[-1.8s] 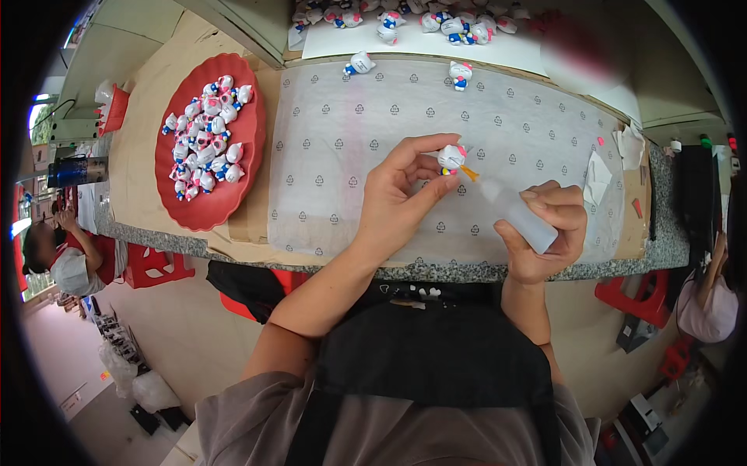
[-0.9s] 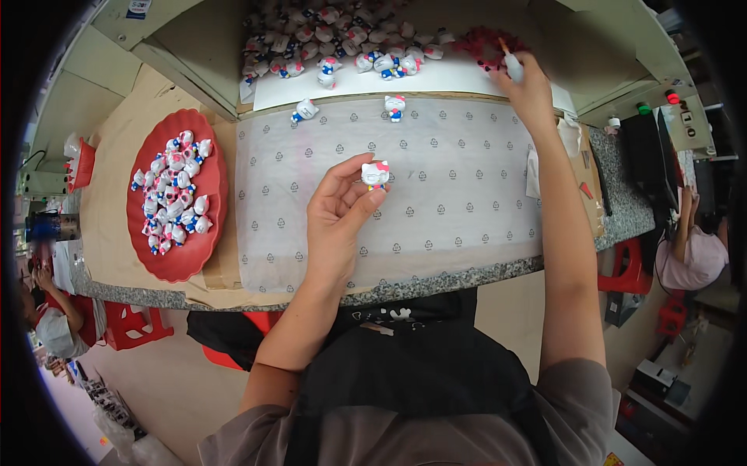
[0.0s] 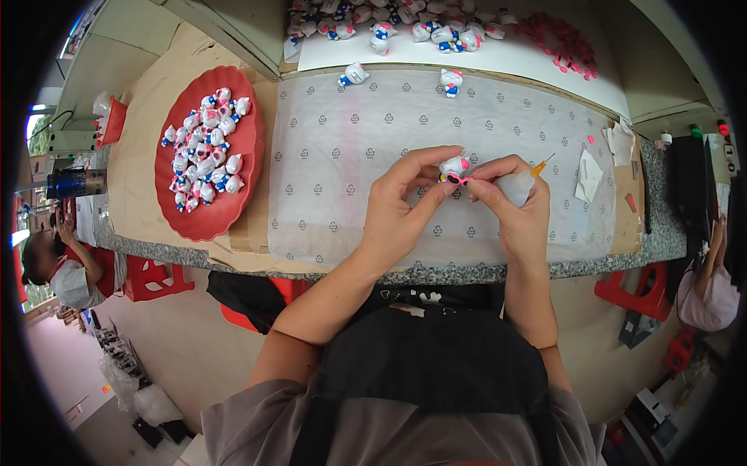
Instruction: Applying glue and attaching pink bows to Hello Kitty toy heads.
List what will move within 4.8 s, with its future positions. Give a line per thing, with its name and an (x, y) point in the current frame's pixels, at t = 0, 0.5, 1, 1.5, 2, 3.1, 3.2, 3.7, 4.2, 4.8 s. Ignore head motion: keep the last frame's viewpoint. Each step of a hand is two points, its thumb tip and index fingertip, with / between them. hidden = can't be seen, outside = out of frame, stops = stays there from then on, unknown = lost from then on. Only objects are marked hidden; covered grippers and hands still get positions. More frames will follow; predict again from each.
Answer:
translucent glue bottle with orange nozzle: (517, 186) (511, 185) (505, 195) (510, 201) (512, 195) (499, 198) (498, 192) (504, 192) (493, 205) (592, 238)
white Hello Kitty figurine: (455, 169) (453, 174) (463, 185) (465, 192) (466, 184) (456, 185) (455, 176) (462, 177) (381, 165) hidden
tiny pink toy sunglasses: (458, 179) (455, 179) (466, 191) (470, 198) (467, 190) (460, 192) (459, 183) (466, 184) hidden hidden
pile of pink toy accessories: (560, 43) (560, 43) (560, 43) (560, 43) (560, 43) (560, 43) (560, 43) (560, 43) (560, 43) (576, 48)
left hand: (451, 189)/(452, 152) (454, 188)/(453, 159) (451, 198)/(461, 171) (457, 199)/(466, 181) (457, 195)/(466, 167) (452, 194)/(459, 171) (450, 184)/(457, 162) (448, 182)/(462, 165) (382, 178)/(374, 147) (588, 75)/(577, 23)
right hand: (472, 186)/(477, 177) (465, 185)/(476, 178) (462, 199)/(468, 165) (461, 206)/(471, 179) (470, 196)/(471, 171) (458, 201)/(464, 178) (457, 193)/(464, 170) (459, 191)/(472, 170) (450, 216)/(454, 163) (568, 229)/(573, 210)

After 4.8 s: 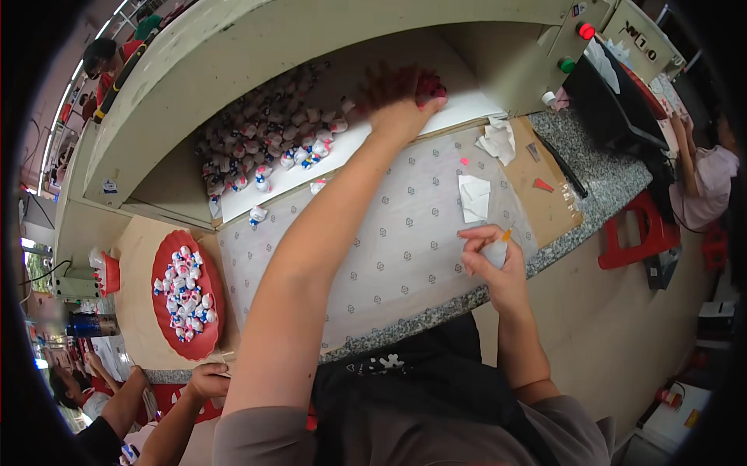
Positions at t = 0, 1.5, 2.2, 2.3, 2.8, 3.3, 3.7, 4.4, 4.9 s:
translucent glue bottle with orange nozzle: (496, 252) (406, 231) (361, 279) (361, 282) (359, 284) (359, 281) (357, 282) (397, 232) (391, 134)
white Hello Kitty figurine: hidden (317, 242) (312, 256) (311, 255) (312, 257) (317, 257) (318, 259) (298, 258) (300, 256)
pile of pink toy accessories: (418, 89) (376, 112) stops
left hand: (444, 103)/(413, 62) (306, 245)/(315, 224) (314, 271)/(303, 241) (314, 271)/(304, 242) (315, 271)/(306, 243) (320, 271)/(310, 243) (326, 274)/(312, 244) (305, 269)/(290, 245) (306, 269)/(293, 243)
right hand: (465, 257)/(466, 237) (405, 243)/(398, 199) (347, 299)/(369, 266) (347, 300)/(368, 267) (347, 301)/(363, 270) (347, 296)/(365, 269) (345, 298)/(361, 270) (383, 253)/(403, 220) (381, 149)/(391, 130)

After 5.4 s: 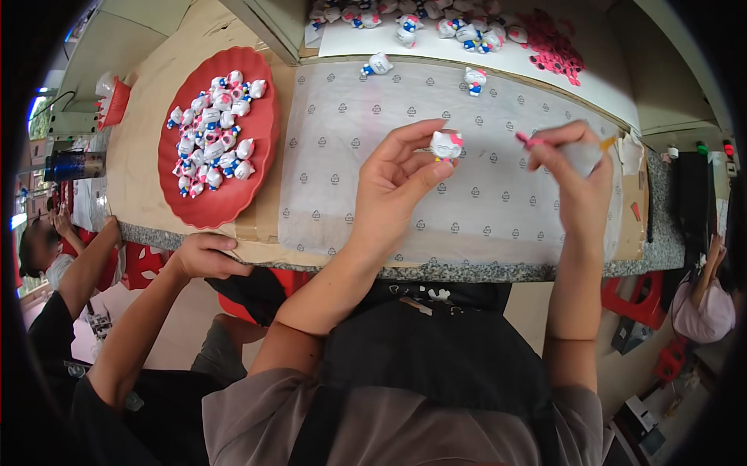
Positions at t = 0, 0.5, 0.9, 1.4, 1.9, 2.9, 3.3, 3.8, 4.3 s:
translucent glue bottle with orange nozzle: (580, 157) (522, 179) (517, 179) (516, 182) (514, 183) (556, 186) (544, 168) (570, 187) (535, 215)
white Hello Kitty figurine: (446, 147) (459, 158) (463, 165) (467, 171) (464, 167) (229, 123) hidden hidden hidden
white Hello Kitty figurine: (377, 65) (377, 65) (377, 65) (377, 65) (377, 65) (377, 65) (381, 63) (454, 141) (462, 150)
tiny pink toy sunglasses: (525, 140) (461, 170) (467, 174) (470, 180) (466, 176) hidden hidden hidden hidden
left hand: (447, 166)/(438, 124) (455, 178)/(455, 142) (457, 179)/(459, 151) (459, 182)/(464, 158) (456, 178)/(460, 153) (258, 116)/(228, 96) (388, 74)/(387, 50) (454, 155)/(449, 118) (465, 171)/(458, 128)
right hand: (537, 146)/(542, 143) (475, 175)/(481, 168) (473, 183)/(486, 163) (468, 188)/(476, 163) (470, 183)/(472, 156) (510, 181)/(533, 128) (538, 183)/(544, 141) (545, 194)/(584, 174) (495, 225)/(552, 203)

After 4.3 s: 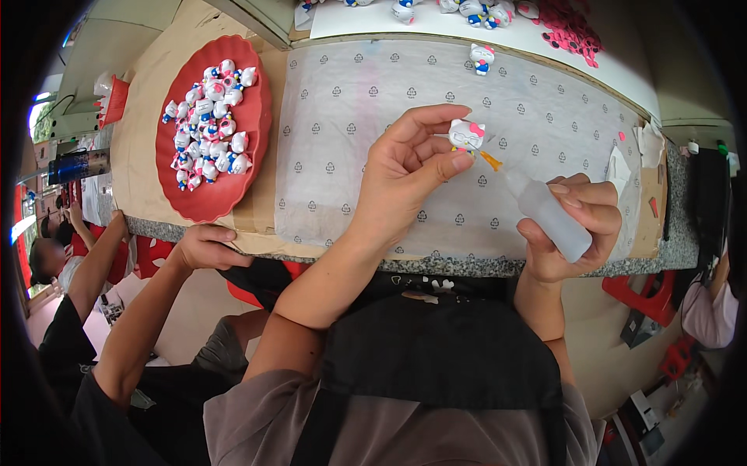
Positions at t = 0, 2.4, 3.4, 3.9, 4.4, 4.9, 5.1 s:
translucent glue bottle with orange nozzle: (547, 214) (597, 69) (531, 161) (530, 171) (536, 172) (542, 179) (544, 180)
white Hello Kitty figurine: (467, 136) (444, 126) (467, 141) (482, 160) (485, 151) (482, 163) (481, 171)
tiny pink toy sunglasses: hidden (557, 54) (473, 151) (485, 168) (486, 161) (497, 167) (501, 172)
left hand: (470, 160)/(463, 111) (454, 150)/(442, 102) (461, 155)/(462, 118) (469, 167)/(480, 141) (473, 164)/(482, 132) (480, 171)/(488, 145) (481, 179)/(491, 156)
right hand: (502, 222)/(567, 203) (567, 71)/(571, 63) (479, 159)/(492, 149) (476, 176)/(490, 147) (485, 171)/(491, 142) (493, 174)/(501, 151) (494, 179)/(506, 160)

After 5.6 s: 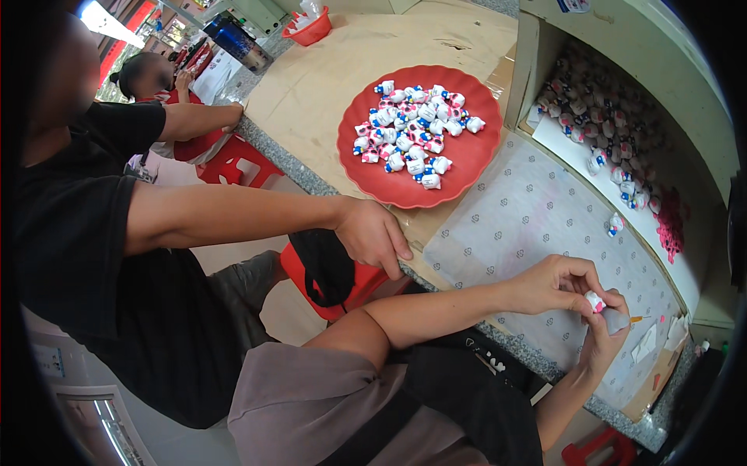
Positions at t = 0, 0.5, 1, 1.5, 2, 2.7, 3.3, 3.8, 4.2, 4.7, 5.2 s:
translucent glue bottle with orange nozzle: (615, 320) (615, 324) (631, 332) (628, 319) (627, 334) (609, 335) (611, 336) (607, 335) (604, 335) (633, 339) (660, 230)
white Hello Kitty figurine: (595, 302) (595, 302) (534, 223) (459, 152) stops
white Hello Kitty figurine: (615, 224) (615, 224) (615, 224) (601, 259) (583, 264) (584, 270) (585, 271) (585, 273) (583, 275) (579, 259) (574, 248)
left hand: (588, 311)/(597, 299) (587, 308)/(598, 297) (594, 225)/(607, 204) (603, 272)/(610, 253) (580, 277)/(587, 248) (581, 284)/(589, 255) (581, 284)/(590, 256) (579, 289)/(589, 258) (576, 291)/(591, 264) (575, 276)/(584, 247) (574, 262)/(578, 233)
right hand: (587, 314)/(601, 301) (588, 313)/(600, 299) (616, 320)/(646, 301) (622, 323)/(636, 302) (612, 329)/(638, 328) (582, 329)/(621, 329) (585, 329)/(622, 333) unknown

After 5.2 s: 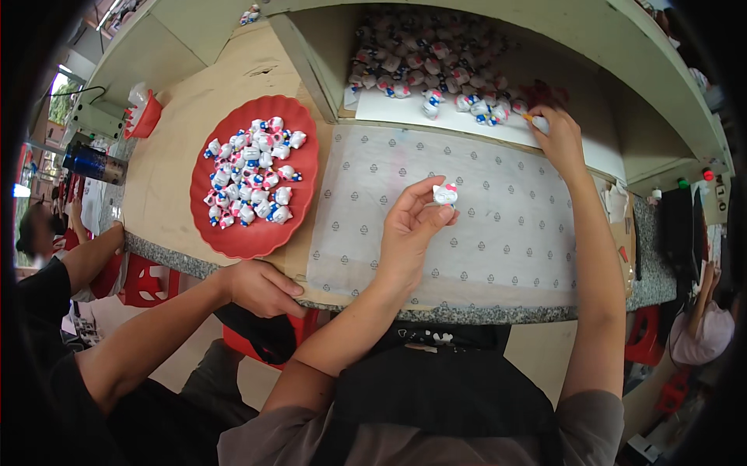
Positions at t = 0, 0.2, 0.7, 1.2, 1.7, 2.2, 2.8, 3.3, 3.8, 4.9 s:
translucent glue bottle with orange nozzle: (540, 123) (538, 126) (538, 157) (514, 193) (548, 225) (528, 235) (519, 241) (521, 247) (524, 242) (527, 245)
white Hello Kitty figurine: (445, 196) (440, 188) (435, 185) (462, 193) (467, 198) (472, 213) (478, 225) (485, 238) stops
tiny pink toy sunglasses: hidden hidden hidden hidden (506, 223) (479, 228) (480, 234) (487, 246) (489, 243) (488, 240)
left hand: (450, 209)/(442, 179) (446, 205)/(436, 175) (444, 200)/(430, 171) (464, 211)/(459, 179) (470, 218)/(465, 184) (471, 232)/(473, 198) (475, 236)/(477, 208) (477, 248)/(485, 227) (480, 244)/(489, 226) (481, 244)/(487, 221)
right hand: (537, 125)/(537, 113) (536, 132)/(532, 114) (535, 155)/(528, 138) (485, 192)/(485, 182) (509, 221)/(517, 216) (490, 232)/(496, 226) (484, 240)/(495, 220) (484, 251)/(491, 226) (485, 250)/(492, 233) (489, 245)/(492, 224)

